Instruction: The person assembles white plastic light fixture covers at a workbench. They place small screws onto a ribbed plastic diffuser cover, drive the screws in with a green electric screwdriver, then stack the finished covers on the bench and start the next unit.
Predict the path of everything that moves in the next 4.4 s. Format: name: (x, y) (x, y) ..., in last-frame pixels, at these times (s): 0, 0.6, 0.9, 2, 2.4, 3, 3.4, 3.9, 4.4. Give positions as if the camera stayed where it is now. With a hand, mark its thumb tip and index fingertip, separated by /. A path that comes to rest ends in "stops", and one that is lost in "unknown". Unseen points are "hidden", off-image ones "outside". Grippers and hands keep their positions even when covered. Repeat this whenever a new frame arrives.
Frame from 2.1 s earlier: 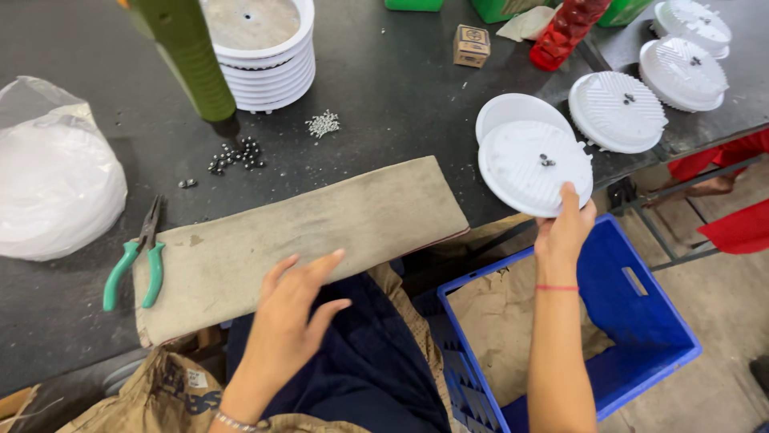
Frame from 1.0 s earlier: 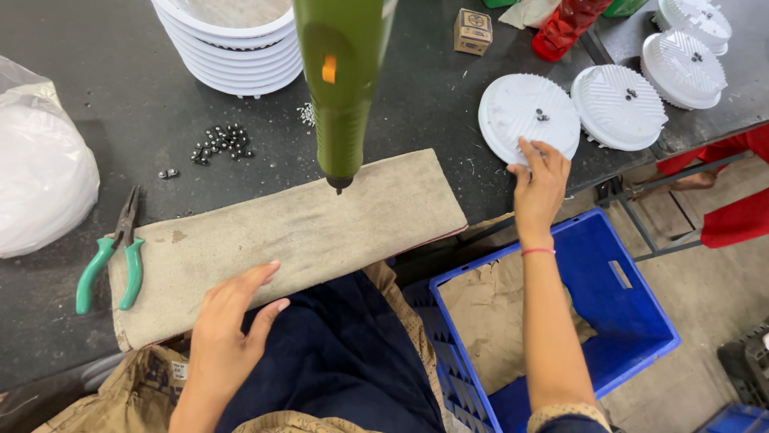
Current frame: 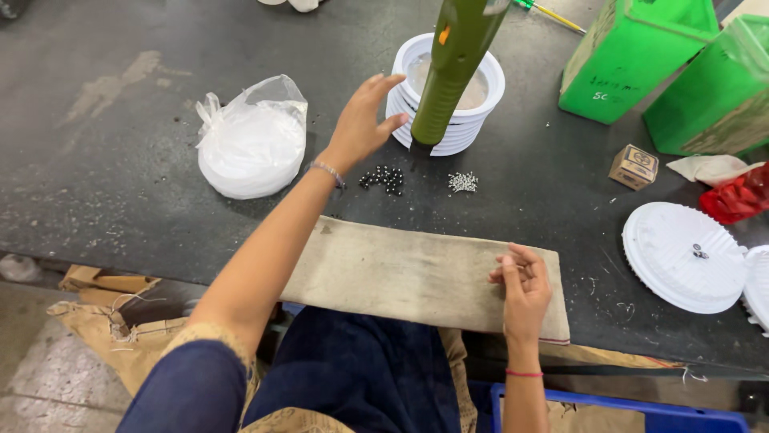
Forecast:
white ribbed round plastic cover: (459, 82) (462, 80) (467, 80) (334, 261) (368, 267) (372, 240) (363, 234) (355, 231) (352, 220)
green electric screwdriver: (454, 63) (454, 63) (454, 63) (454, 63) (454, 63) (454, 63) (454, 63) (395, 135) (386, 143)
left hand: (407, 118)/(401, 74) (447, 129)/(452, 112) (445, 97)/(454, 94) (267, 248)/(282, 246) (328, 215)/(332, 203) (351, 293)/(323, 207) (343, 287)/(314, 201) (326, 285)/(294, 194) (321, 267)/(290, 177)
right hand: (505, 259)/(509, 244) (520, 266)/(518, 258) (523, 269)/(521, 261) (461, 255)/(461, 248) (463, 252)/(464, 247) (406, 233)/(411, 219) (394, 155)/(431, 112) (345, 117)/(357, 138) (341, 126)/(354, 146)

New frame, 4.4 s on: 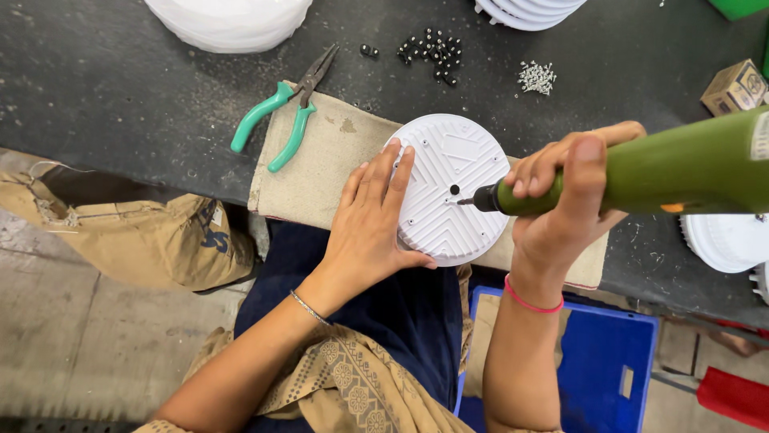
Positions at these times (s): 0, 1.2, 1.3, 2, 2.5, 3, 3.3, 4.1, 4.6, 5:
white ribbed round plastic cover: (449, 190) (454, 204) (453, 201) (456, 219) (470, 228) (470, 228) (470, 228) (470, 228) (470, 228) (463, 223)
green electric screwdriver: (643, 171) (653, 219) (646, 209) (695, 268) (735, 384) (746, 388) (748, 392) (748, 390) (747, 380) outside
small black clip with screws: hidden hidden hidden hidden hidden hidden hidden (520, 272) (515, 277) (503, 274)
left hand: (429, 269)/(407, 148) (436, 292)/(416, 177) (436, 287)/(416, 173) (444, 319)/(430, 213) (445, 131)/(458, 123) (456, 108)/(451, 104) (477, 114)/(477, 110) (503, 280)/(515, 271) (482, 290)/(511, 270) (456, 288)/(499, 269)
right hand: (593, 137)/(579, 160) (594, 190)/(577, 204) (587, 181)/(571, 196) (603, 252)/(629, 263) (748, 371)/(745, 388) (734, 366)/(744, 380) (724, 368)/(737, 380) (727, 364)/(739, 377) (713, 352)/(721, 367) (705, 295)/(704, 308)

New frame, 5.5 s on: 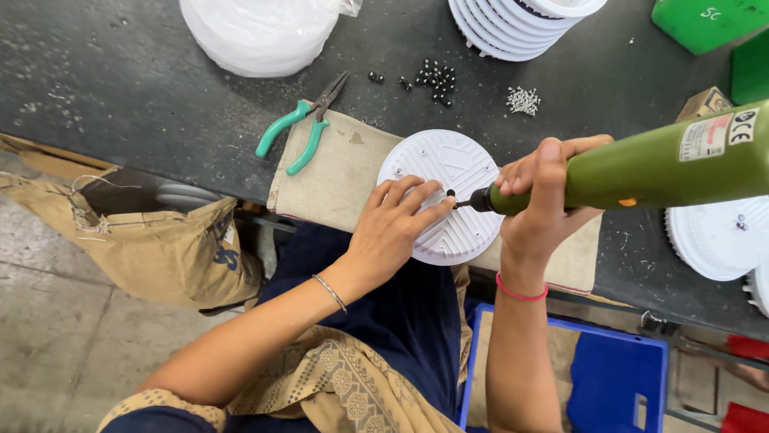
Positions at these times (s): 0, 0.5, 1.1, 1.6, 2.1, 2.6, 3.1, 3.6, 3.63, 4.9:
green electric screwdriver: (637, 170) (624, 154) (612, 168) (632, 164) (657, 200) (695, 271) (653, 209) (620, 182) (619, 179) (625, 204)
left hand: (417, 220)/(449, 199) (412, 218)/(440, 197) (409, 227)/(437, 205) (415, 230)/(443, 206) (438, 229)/(445, 216) (451, 243)/(459, 237) (430, 253)/(446, 225) (415, 241)/(431, 212) (414, 241)/(431, 211) (418, 238)/(412, 182)
right hand: (551, 142)/(556, 158) (537, 131)/(547, 144) (522, 149)/(533, 160) (535, 148)/(545, 160) (563, 171)/(573, 184) (600, 236)/(609, 249) (553, 180)/(565, 192) (525, 154)/(535, 169) (524, 153)/(533, 168) (530, 172)/(541, 181)

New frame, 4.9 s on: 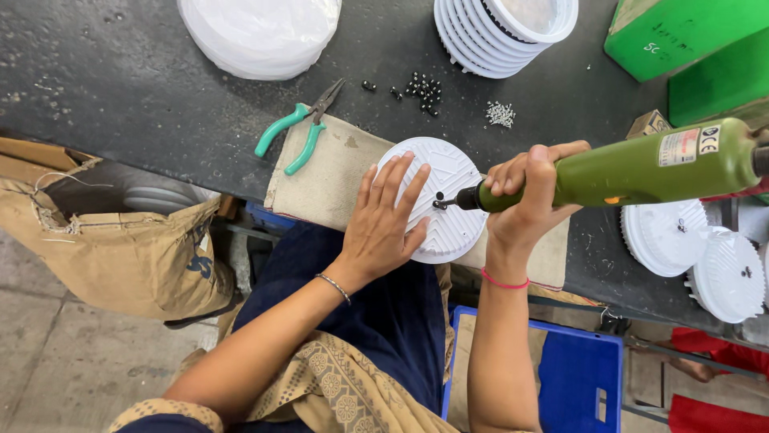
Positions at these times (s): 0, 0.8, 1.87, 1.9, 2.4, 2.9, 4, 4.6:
white ribbed round plastic cover: (433, 200) (432, 179) (442, 202) (442, 203) (445, 205) (445, 206) (438, 199) (438, 202)
green electric screwdriver: (619, 173) (587, 135) (636, 171) (636, 173) (668, 180) (667, 187) (608, 167) (612, 168)
left hand: (426, 221)/(426, 165) (438, 241)/(426, 144) (445, 261)/(437, 171) (445, 262)/(438, 172) (446, 260)/(443, 177) (449, 260)/(442, 176) (442, 256)/(442, 205) (441, 257)/(440, 208)
right hand: (539, 149)/(547, 158) (510, 123)/(518, 133) (562, 148)/(563, 162) (564, 149)/(565, 164) (657, 216)/(612, 154) (681, 235)/(585, 187) (542, 144)/(548, 149) (543, 147)/(551, 151)

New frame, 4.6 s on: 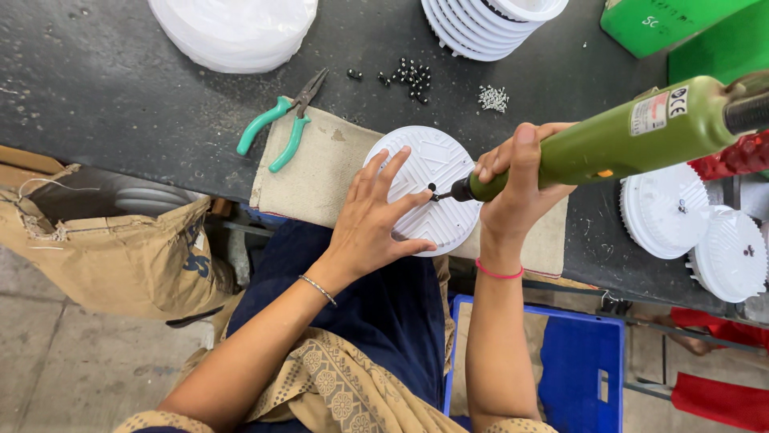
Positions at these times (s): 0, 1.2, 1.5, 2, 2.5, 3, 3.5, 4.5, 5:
green electric screwdriver: (601, 147) (666, 153) (676, 157) (677, 186) (649, 159) (610, 148) (604, 148) (608, 146) (608, 142)
left hand: (429, 247)/(426, 196) (432, 247)/(430, 195) (432, 246)/(429, 192) (433, 245)/(427, 191) (434, 245)/(427, 191) (432, 244)/(420, 185) (431, 242)/(420, 182) (431, 244)/(418, 185) (432, 244)/(420, 175)
right hand: (527, 127)/(537, 131) (766, 215)/(610, 169) outside/(662, 152) outside/(674, 168) outside/(627, 168) (547, 132)/(534, 143) (532, 122)/(529, 141) (541, 118)/(530, 143) (538, 118)/(532, 137)

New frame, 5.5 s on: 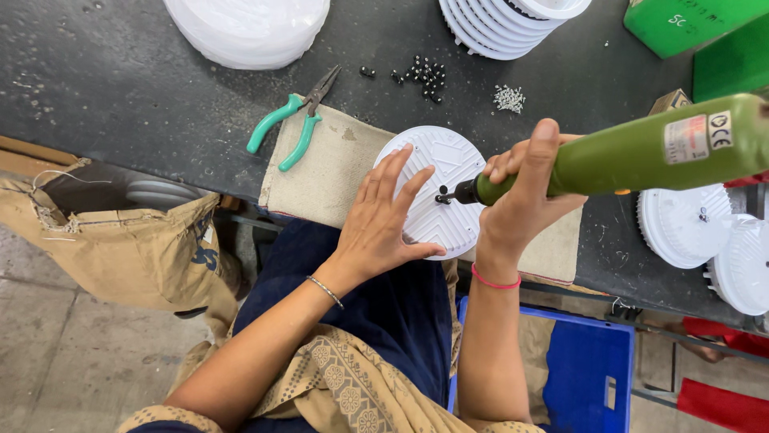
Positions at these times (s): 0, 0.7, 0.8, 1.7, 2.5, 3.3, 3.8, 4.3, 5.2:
white ribbed round plastic cover: (435, 192) (435, 202) (434, 202) (435, 199) (432, 195) (433, 197) (436, 198) (451, 208) (476, 211)
green electric screwdriver: (625, 156) (625, 160) (631, 160) (648, 172) (622, 158) (625, 156) (658, 176) (724, 244) (692, 247)
small black clip with screws: (442, 198) (442, 198) (442, 198) (442, 198) (442, 198) (442, 198) (442, 198) (446, 207) (435, 174)
left hand: (440, 255)/(430, 165) (438, 264)/(425, 172) (440, 263)/(428, 172) (441, 261)/(428, 170) (437, 258)/(426, 165) (439, 257)/(429, 192) (441, 242)/(433, 191) (454, 221)/(461, 210) (449, 185)/(461, 178)
right hand: (551, 126)/(541, 147) (548, 136)/(545, 157) (562, 159)/(547, 153) (599, 174)/(562, 164) (562, 133)/(535, 162) (565, 134)/(545, 155) (605, 148)/(584, 164) (660, 212)/(639, 221) (639, 220)/(627, 232)

